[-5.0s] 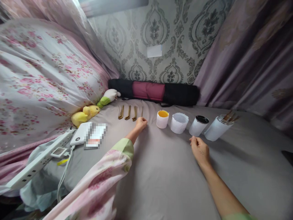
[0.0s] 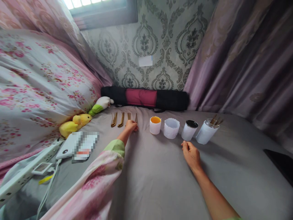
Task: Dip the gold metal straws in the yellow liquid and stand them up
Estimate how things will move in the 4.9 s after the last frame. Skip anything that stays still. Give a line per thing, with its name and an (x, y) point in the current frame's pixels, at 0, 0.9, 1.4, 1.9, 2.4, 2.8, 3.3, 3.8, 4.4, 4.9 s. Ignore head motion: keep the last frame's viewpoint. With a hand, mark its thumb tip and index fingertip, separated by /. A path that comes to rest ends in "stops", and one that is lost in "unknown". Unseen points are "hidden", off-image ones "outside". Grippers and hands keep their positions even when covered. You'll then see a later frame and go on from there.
gold metal straw: (136, 119) (139, 122) (141, 125) (143, 128) (143, 126) (144, 125) (147, 119) (157, 121) (168, 126) (172, 133)
left hand: (138, 125)/(138, 125) (142, 128)/(143, 128) (145, 132)/(146, 131) (149, 135)/(150, 133) (151, 135)/(151, 133) (151, 136)/(152, 134) (153, 138)/(156, 134) (155, 140)/(159, 136) (158, 143)/(162, 138) (160, 145)/(165, 141)
right hand: (184, 142)/(181, 145) (184, 142)/(182, 145) (184, 142)/(181, 145) (184, 142)/(181, 145) (184, 142)/(181, 145) (184, 142)/(181, 145) (184, 142)/(181, 146) (184, 142)/(181, 145) (182, 143)/(179, 144) (180, 142)/(176, 142)

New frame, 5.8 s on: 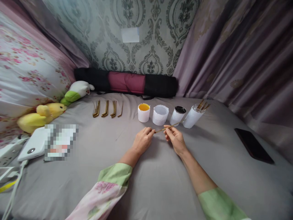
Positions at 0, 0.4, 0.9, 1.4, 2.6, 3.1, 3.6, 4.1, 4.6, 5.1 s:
gold metal straw: (168, 127) (169, 127) (170, 127) (171, 128) (173, 128) (175, 128) (173, 129) (172, 131) (173, 131) (174, 131)
left hand: (151, 136)/(156, 132) (152, 135)/(156, 132) (152, 134)/(156, 131) (153, 132)/(155, 131) (160, 135)/(161, 135) stops
right hand: (167, 129)/(165, 127) (167, 129)/(165, 127) (168, 129)/(165, 128) (171, 128)/(168, 127) (173, 128)/(170, 128) (173, 129)/(170, 129) (173, 129)/(170, 129) (180, 126)/(176, 127) (189, 125)/(184, 125) (195, 124)/(189, 125)

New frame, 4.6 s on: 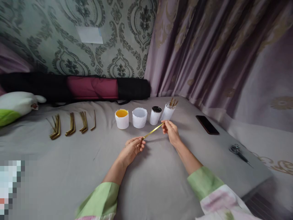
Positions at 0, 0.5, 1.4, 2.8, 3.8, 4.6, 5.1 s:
gold metal straw: (154, 130) (155, 130) (156, 130) (189, 98) (186, 90) (177, 97) (174, 100)
right hand: (166, 121)/(162, 122) (170, 119)/(166, 121) (170, 119)/(167, 121) (210, 83)/(204, 88) (201, 74)/(194, 78) (182, 85)/(178, 88) (179, 90)/(175, 92)

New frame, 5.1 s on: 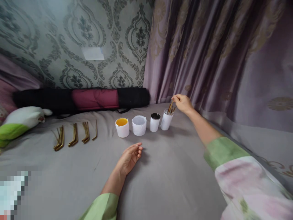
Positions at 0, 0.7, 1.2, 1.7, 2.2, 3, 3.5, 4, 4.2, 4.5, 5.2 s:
right hand: (174, 97)/(171, 99) (170, 100)/(168, 101) (169, 102)/(167, 103) (169, 103)/(168, 104) (170, 103)/(168, 104) (178, 101)/(175, 101) (186, 104)/(182, 104) (184, 113)/(179, 113) (177, 118)/(172, 119) (165, 125)/(161, 127) unknown

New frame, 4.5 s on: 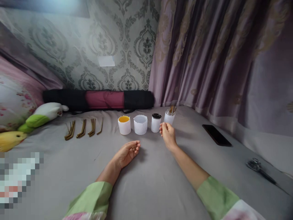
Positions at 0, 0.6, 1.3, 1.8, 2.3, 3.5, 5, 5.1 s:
left hand: (137, 143)/(139, 142) (137, 143)/(138, 141) (126, 137)/(127, 136) (110, 133)/(111, 134) (98, 134)/(100, 132) (99, 133)/(101, 131) unknown

